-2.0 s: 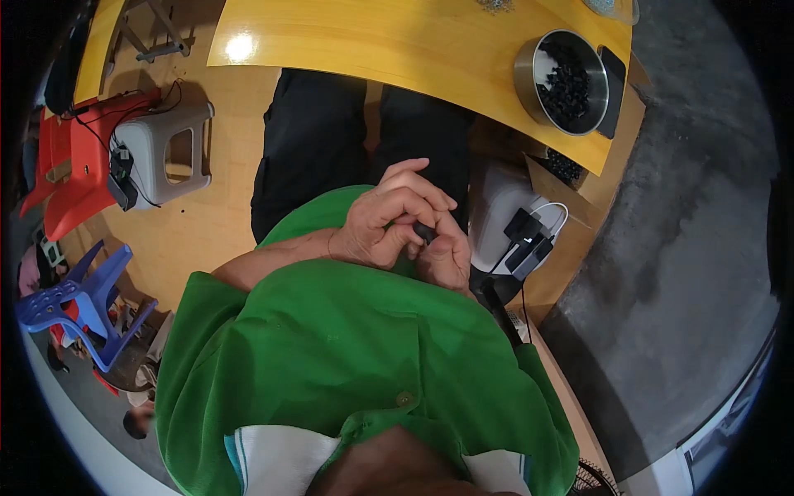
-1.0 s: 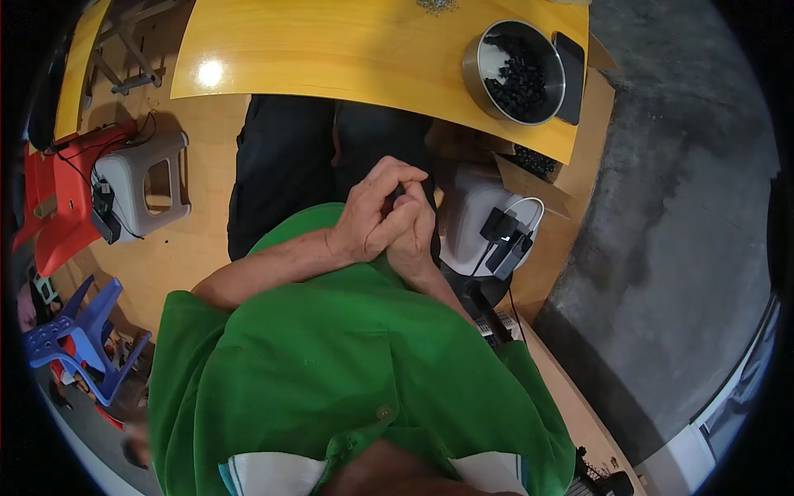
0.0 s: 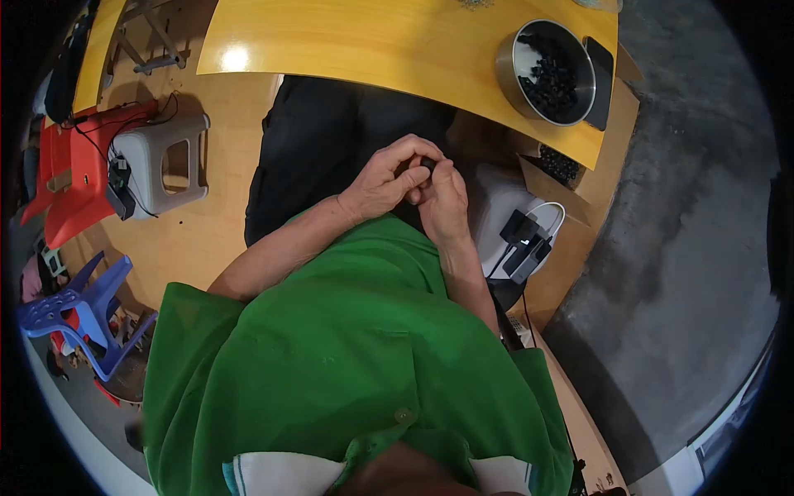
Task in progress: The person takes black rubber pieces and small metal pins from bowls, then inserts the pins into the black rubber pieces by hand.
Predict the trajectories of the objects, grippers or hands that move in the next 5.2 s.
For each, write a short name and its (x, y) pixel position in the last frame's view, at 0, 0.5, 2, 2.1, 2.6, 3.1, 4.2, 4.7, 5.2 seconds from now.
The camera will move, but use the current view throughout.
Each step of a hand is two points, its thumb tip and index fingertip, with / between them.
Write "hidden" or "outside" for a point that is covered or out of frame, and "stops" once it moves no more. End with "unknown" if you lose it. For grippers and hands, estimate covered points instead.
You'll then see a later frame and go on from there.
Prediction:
black rubber piece with insert: (428, 164) (395, 186) (383, 236) (377, 241) (361, 270) (366, 279) (349, 290) (350, 295) (354, 305)
left hand: (427, 167)/(436, 161) (406, 191)/(408, 181) (372, 230)/(382, 228) (369, 235)/(376, 235) (364, 265)/(362, 264) (363, 276)/(366, 272) (350, 279)/(349, 278) (355, 289)/(351, 283) (361, 308)/(354, 291)
right hand: (450, 158)/(415, 162) (420, 183)/(392, 181) (395, 239)/(397, 238) (391, 243)/(391, 243) (373, 277)/(377, 269) (377, 288)/(374, 267) (346, 299)/(363, 294) (350, 302)/(361, 299) (355, 307)/(365, 310)

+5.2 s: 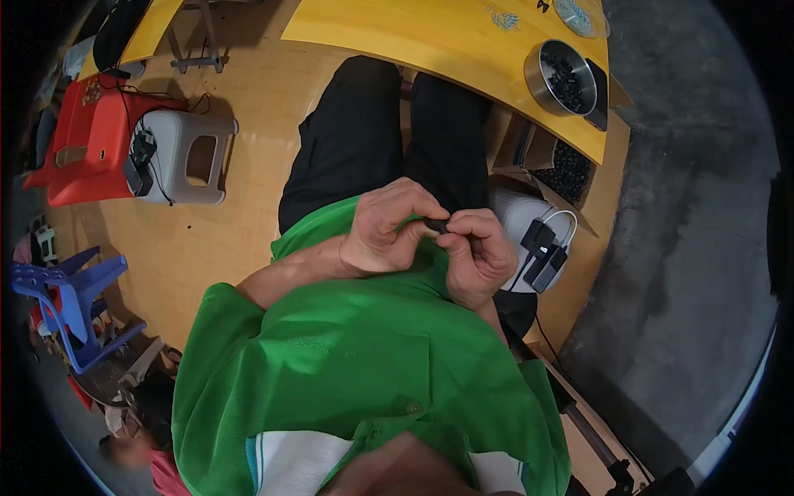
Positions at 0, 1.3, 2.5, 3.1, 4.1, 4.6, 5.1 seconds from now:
black rubber piece with insert: (437, 226) (438, 216) (442, 160) (436, 168) (435, 185) stops
left hand: (444, 230)/(437, 213) (450, 234)/(456, 206) (443, 161)/(449, 157) (444, 170)/(442, 165) (439, 202)/(445, 180) (468, 219)/(472, 181) (464, 207)/(467, 178)
right hand: (437, 229)/(451, 227) (452, 221)/(424, 199) (462, 155)/(431, 155) (465, 159)/(424, 155) (441, 193)/(423, 172) (444, 190)/(433, 176) (430, 194)/(429, 178)

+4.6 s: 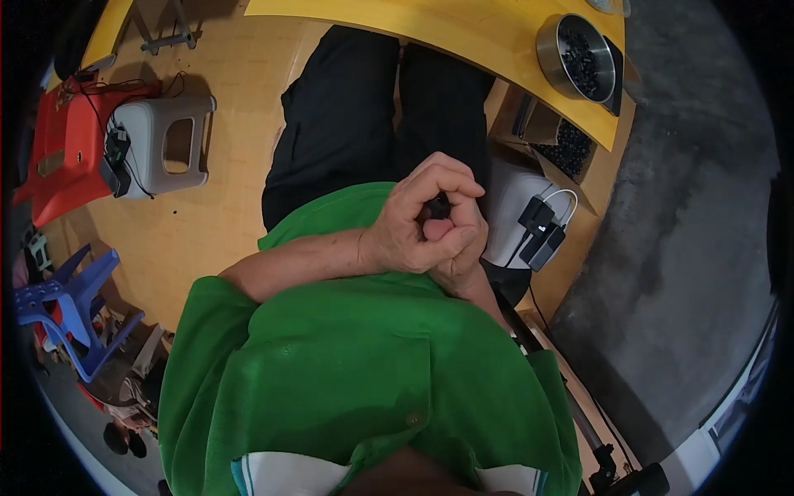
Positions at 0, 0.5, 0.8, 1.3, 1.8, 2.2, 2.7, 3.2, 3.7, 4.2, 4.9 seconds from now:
black rubber piece with insert: (438, 206) (435, 198) (445, 174) (435, 183) (428, 181) (425, 185) (429, 194) (428, 196) (427, 198) (430, 213) (428, 219)
left hand: (469, 235)/(476, 192) (465, 219)/(469, 184) (451, 198)/(459, 167) (445, 185)/(441, 182) (431, 189)/(438, 183) (418, 187)/(431, 172) (418, 194)/(443, 180) (417, 196)/(430, 184) (420, 196)/(425, 189) (427, 213)/(432, 207) (425, 221)/(436, 212)
right hand: (443, 201)/(429, 176) (426, 205)/(424, 178) (457, 182)/(433, 159) (458, 181)/(417, 178) (463, 178)/(414, 171) (438, 189)/(439, 168) (428, 206)/(448, 200) (423, 206)/(447, 200) (435, 209)/(442, 201) (438, 217)/(442, 217) (436, 221)/(411, 214)

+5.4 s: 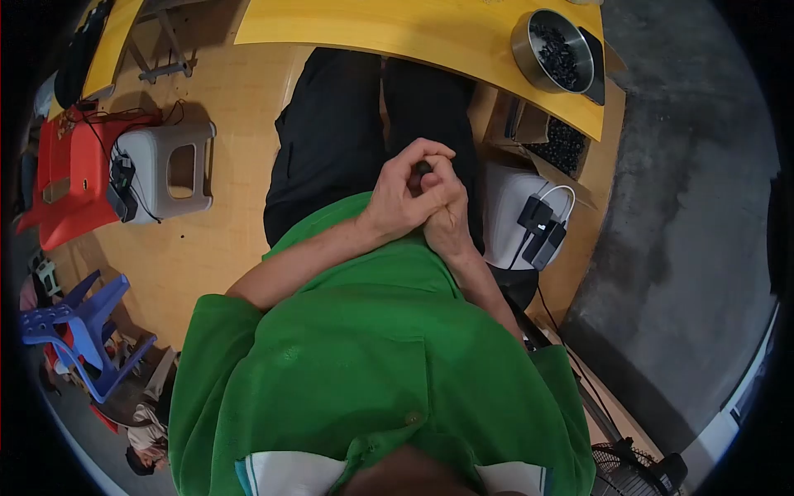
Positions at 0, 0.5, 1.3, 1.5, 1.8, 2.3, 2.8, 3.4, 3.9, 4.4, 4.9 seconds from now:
black rubber piece with insert: (423, 169) (437, 144) (429, 75) (428, 69) (428, 53) hidden hidden hidden hidden hidden hidden
left hand: (452, 189)/(447, 157) (444, 151)/(451, 140) (449, 78)/(437, 79) (449, 64)/(437, 70) (421, 53)/(423, 43) (425, 50)/(426, 42) (440, 51)/(443, 39) (436, 51)/(446, 39) (439, 55)/(445, 48) (446, 49)/(446, 44) (475, 63)/(472, 61)
right hand: (432, 177)/(411, 166) (448, 146)/(424, 141) (448, 77)/(415, 85) (445, 69)/(419, 79) (441, 64)/(423, 71) (445, 58)/(453, 54) (459, 49)/(465, 48) (446, 43)/(457, 54) (446, 52)/(450, 57) (451, 51)/(453, 57) (475, 61)/(469, 61)

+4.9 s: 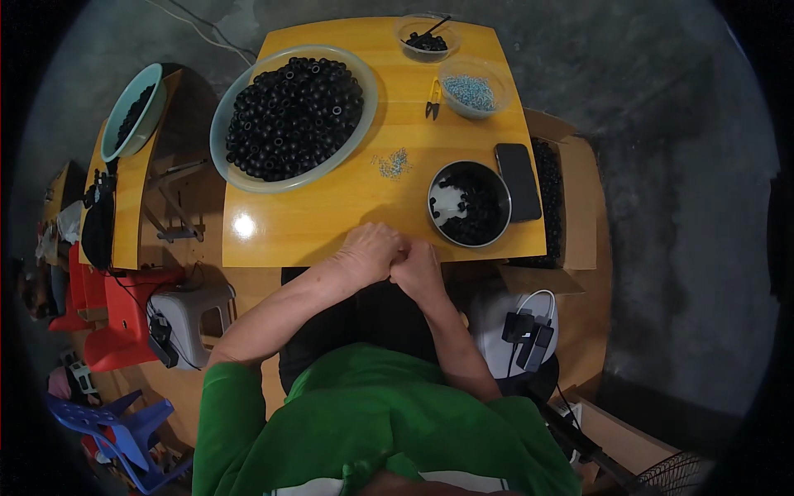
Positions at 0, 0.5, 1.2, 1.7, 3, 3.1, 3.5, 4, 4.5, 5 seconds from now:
black rubber piece with insert: hidden hidden hidden hidden (341, 284) (340, 290) (364, 313) hidden hidden hidden
left hand: (392, 258)/(391, 254) (394, 274)/(399, 255) (374, 264)/(374, 255) (380, 271)/(383, 251) (327, 282)/(336, 273) (322, 295)/(333, 280) (363, 315)/(363, 310) (397, 326)/(397, 311) (279, 152)/(283, 142) (282, 145)/(291, 136)
right hand: (392, 253)/(389, 253) (391, 254)/(390, 263) (382, 256)/(388, 264) (388, 255)/(382, 256) (348, 293)/(341, 280) (348, 294)/(342, 282) (369, 315)/(361, 307) (529, 294)/(531, 285) (501, 265)/(511, 253) (392, 227)/(390, 217)

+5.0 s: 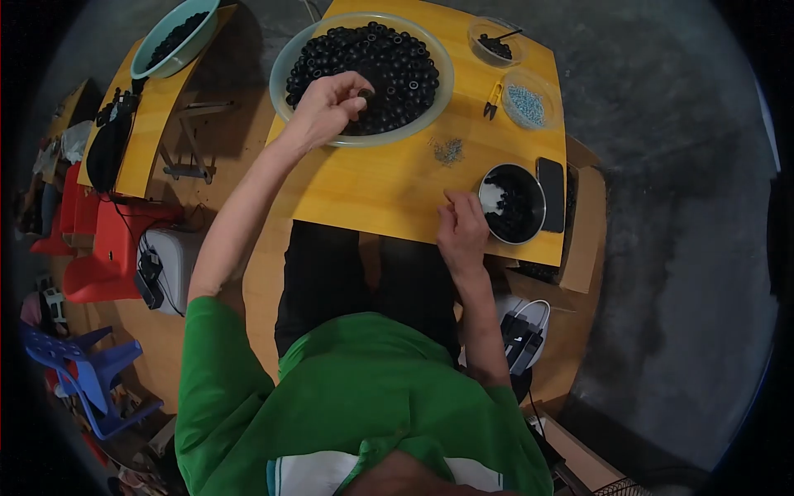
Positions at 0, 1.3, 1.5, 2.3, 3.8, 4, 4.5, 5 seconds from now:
hollow black rubber piece: (366, 95) (371, 238) (373, 245) (375, 258) (389, 260) (385, 265) (368, 279) (349, 303)
small black insert: hidden hidden hidden hidden hidden (425, 265) (385, 276) (357, 306)
left hand: (362, 101)/(372, 95) (374, 245)/(378, 231) (375, 250)/(378, 238) (379, 263)/(379, 253) (390, 264)/(394, 254) (385, 267)/(389, 257) (370, 283)/(371, 273) (351, 306)/(351, 297)
right hand: (445, 208)/(447, 199) (404, 234)/(400, 222) (397, 243)/(396, 234) (393, 267)/(388, 252) (484, 237)/(483, 226) (427, 269)/(426, 253) (391, 281)/(381, 269) (361, 307)/(357, 298)

